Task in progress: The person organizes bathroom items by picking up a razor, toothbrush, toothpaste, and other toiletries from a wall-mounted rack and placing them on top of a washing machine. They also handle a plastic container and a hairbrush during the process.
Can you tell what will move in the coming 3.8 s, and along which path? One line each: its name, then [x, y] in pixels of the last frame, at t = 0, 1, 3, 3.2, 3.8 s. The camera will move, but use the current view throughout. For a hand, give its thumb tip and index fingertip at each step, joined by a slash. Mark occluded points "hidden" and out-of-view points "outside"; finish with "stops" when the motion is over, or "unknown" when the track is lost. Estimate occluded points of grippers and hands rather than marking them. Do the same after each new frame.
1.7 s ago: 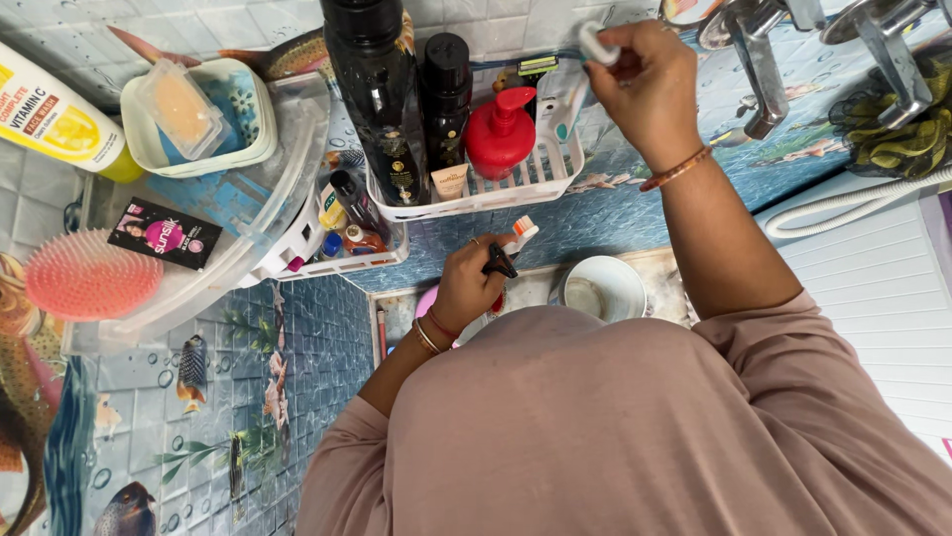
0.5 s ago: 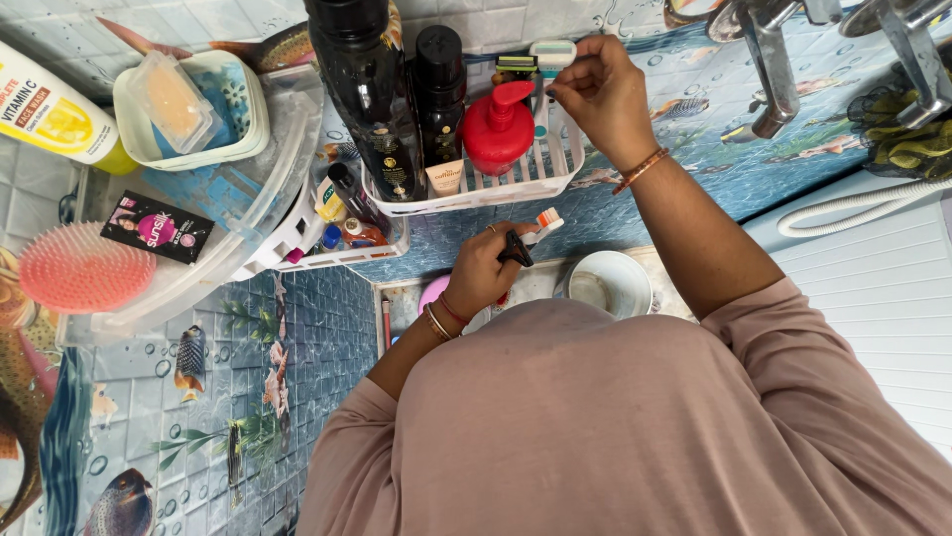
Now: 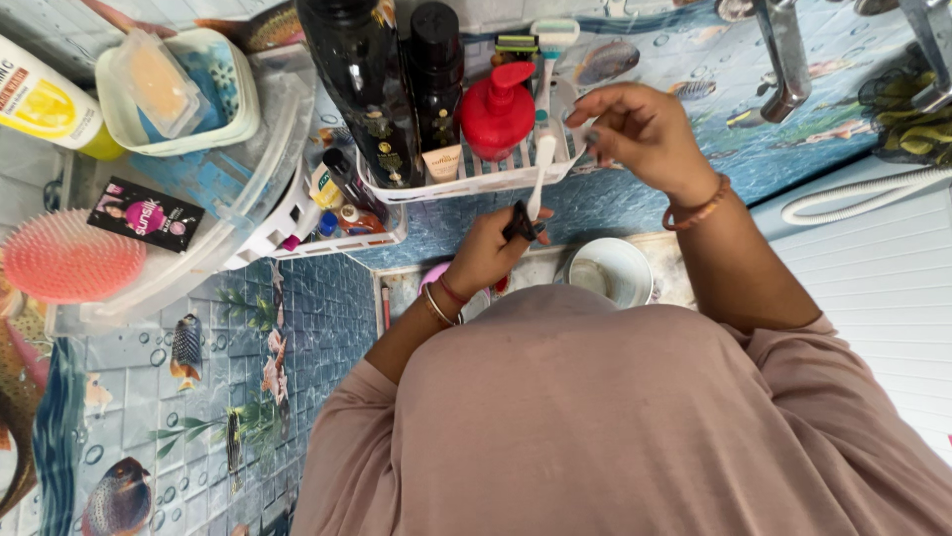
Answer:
white and orange toothbrush: [538, 182] [609, 93] [517, 148] stops
black razor: [519, 223] [520, 212] [721, 148] [720, 110] [684, 104]
chrome tap with lever handle: [931, 52] hidden hidden [914, 17] [914, 17]
left hand: [528, 235]/[548, 215] [525, 231]/[522, 208] [714, 140]/[713, 132] [711, 109]/[708, 101] [674, 100]/[678, 86]
right hand: [593, 132]/[585, 103] [605, 96]/[617, 73] unknown

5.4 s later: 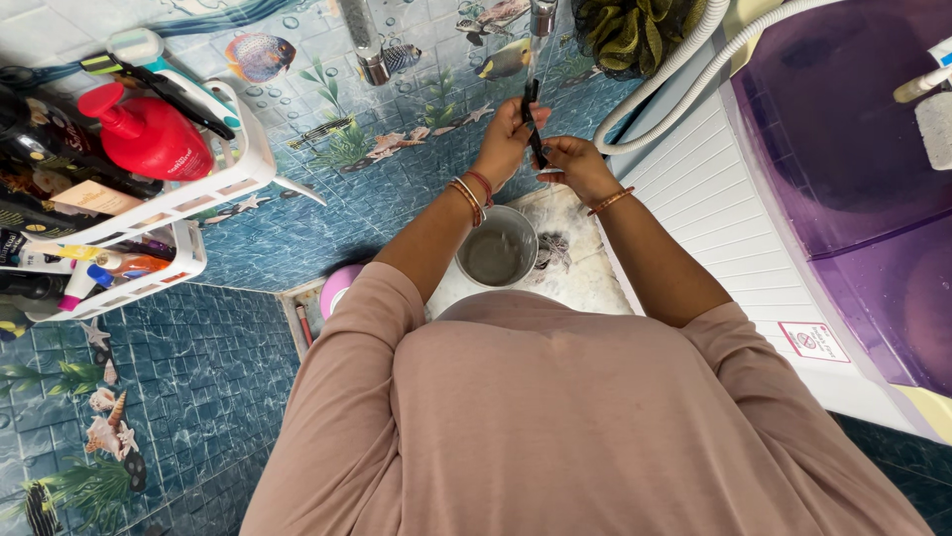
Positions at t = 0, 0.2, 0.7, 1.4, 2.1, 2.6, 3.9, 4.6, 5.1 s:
black razor: [531, 122] [528, 121] [522, 120] [432, 115] [292, 181] [285, 183] [258, 78] [253, 90] [290, 93]
left hand: [529, 123]/[535, 100] [527, 127]/[534, 102] [519, 128]/[530, 108] [451, 128]/[469, 88] [378, 152]/[399, 126] [382, 152]/[391, 156] [424, 231]/[424, 194] [426, 241]/[427, 208] [427, 240]/[429, 207]
right hand: [546, 151]/[537, 149] [544, 151]/[535, 146] outside/[584, 1] [525, 76]/[521, 36] [406, 151]/[393, 128] [397, 155]/[381, 133] [395, 54]/[393, 43] [388, 86]/[372, 58] [381, 76]/[374, 60]

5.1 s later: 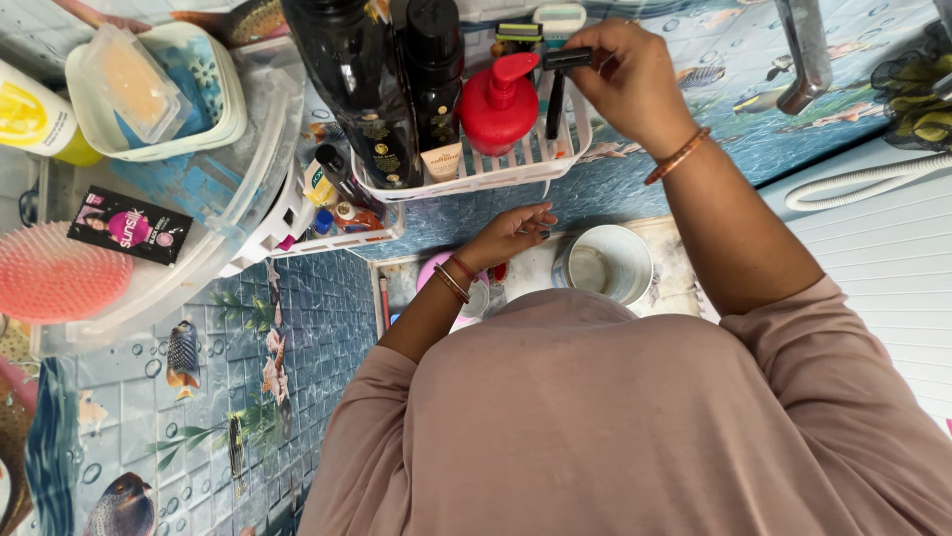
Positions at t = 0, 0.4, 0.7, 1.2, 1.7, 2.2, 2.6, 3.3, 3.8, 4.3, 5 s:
black razor: [559, 82] [554, 107] stops
bunch of white and blue sachets: hidden hidden hidden hidden hidden hidden hidden outside outside outside [821, 178]
left hand: [541, 237]/[552, 205] [540, 242]/[551, 205] [538, 239]/[546, 202] [526, 232]/[524, 200] [557, 199]/[557, 175] [671, 234]/[673, 231] [778, 292]/[824, 293] [714, 274]/[747, 244] [680, 268]/[705, 236] [667, 257]/[690, 225] [818, 201]/[834, 173]
right hand: [573, 67]/[574, 49] [557, 78]/[581, 48] [563, 78]/[582, 53] [692, 168]/[664, 155] [631, 219]/[632, 174] [640, 233]/[652, 205] [769, 297]/[773, 282] outside outside outside [846, 205]/[847, 161]

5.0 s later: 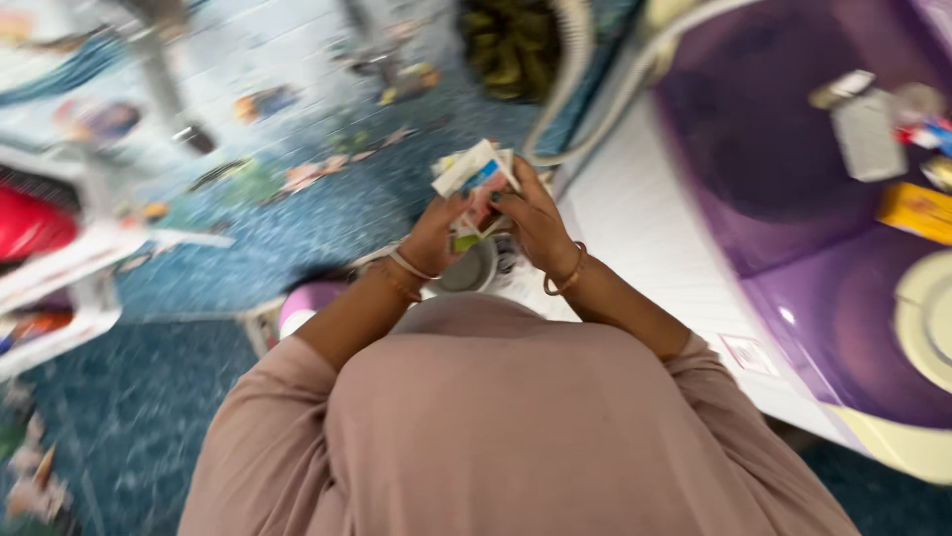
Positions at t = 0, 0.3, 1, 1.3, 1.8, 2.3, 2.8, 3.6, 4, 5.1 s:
bunch of white and blue sachets: [476, 182] [381, 241] [233, 320] [118, 311] outside outside outside outside stops
left hand: [477, 202]/[491, 172] [404, 242]/[426, 232] [287, 333]/[266, 261] [164, 321]/[190, 249] [119, 332]/[158, 280] [138, 336]/[159, 286] [138, 335]/[155, 288] [156, 333]/[172, 285] [225, 307]/[246, 264] [467, 276]/[492, 243]
right hand: [500, 198]/[491, 160] [395, 249]/[393, 188] [262, 333]/[233, 298] [202, 303]/[168, 278] [96, 203]/[64, 174] [84, 228]/[21, 189] [129, 206]/[122, 198] [134, 196]/[125, 186] [331, 210]/[330, 202] [842, 211]/[852, 195]

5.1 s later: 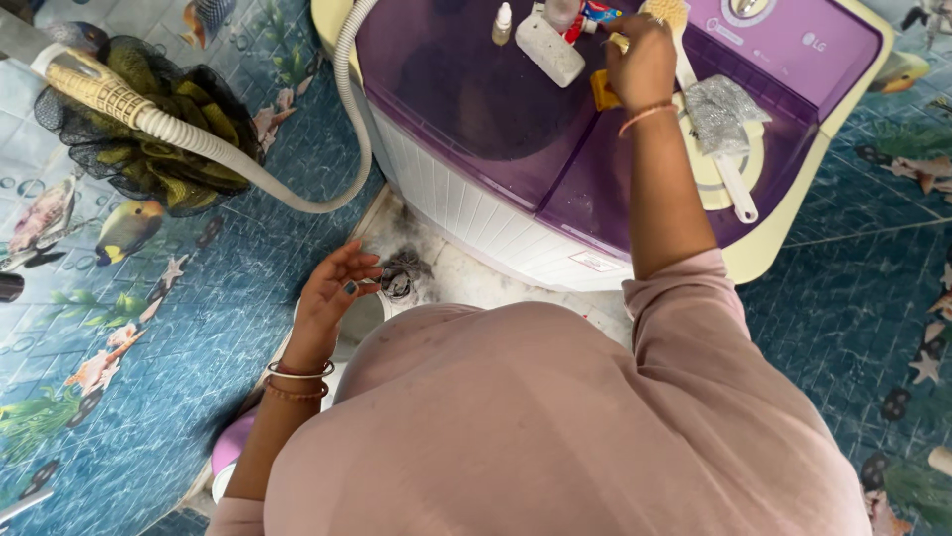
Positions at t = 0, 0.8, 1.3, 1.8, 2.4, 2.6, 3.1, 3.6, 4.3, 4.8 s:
red toothpaste tube with white cap: [577, 22] outside [555, 0] [449, 107] [253, 305] [222, 322] outside outside outside outside
small blue toothpaste tube with red cap: [601, 13] outside hidden hidden [291, 323] [225, 362] [61, 530] outside outside outside
left hand: [353, 289]/[359, 245] [334, 298]/[336, 256] [338, 302]/[339, 261] [341, 292]/[344, 249] [261, 313]/[296, 280] [246, 352]/[262, 324] [111, 490]/[139, 450] outside/[76, 500] outside/[60, 499] outside/[36, 507]
right hand: [615, 46]/[613, 29] [605, 4]/outside [577, 9]/outside unknown

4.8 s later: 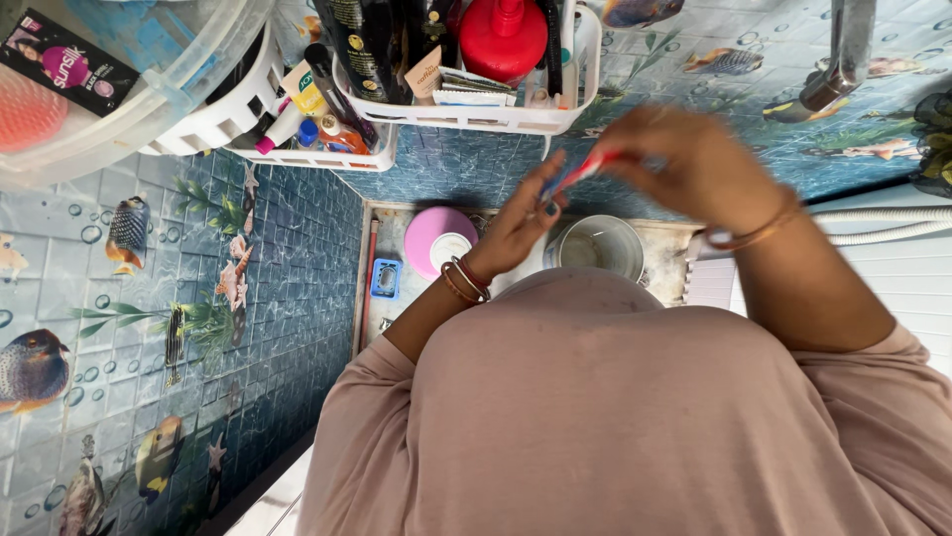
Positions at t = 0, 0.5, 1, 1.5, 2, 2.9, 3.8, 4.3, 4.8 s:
small blue toothpaste tube with red cap: [573, 176] [564, 86] [553, 102] [553, 102] hidden hidden hidden hidden hidden
red sachet: hidden hidden hidden hidden hidden outside [941, 360] [734, 467] outside
left hand: [553, 211]/[558, 170] [554, 217]/[562, 179] [558, 219]/[566, 182] [587, 236]/[608, 203] [729, 294]/[745, 274] [748, 309]/[759, 288] [768, 347]/[807, 324] [695, 436]/[719, 429] outside
right hand: [607, 170]/[599, 151] [570, 85]/[570, 70] [586, 77]/[594, 66] [712, 201]/[722, 190] outside outside [935, 384]/[941, 369] [712, 450]/[733, 448] outside

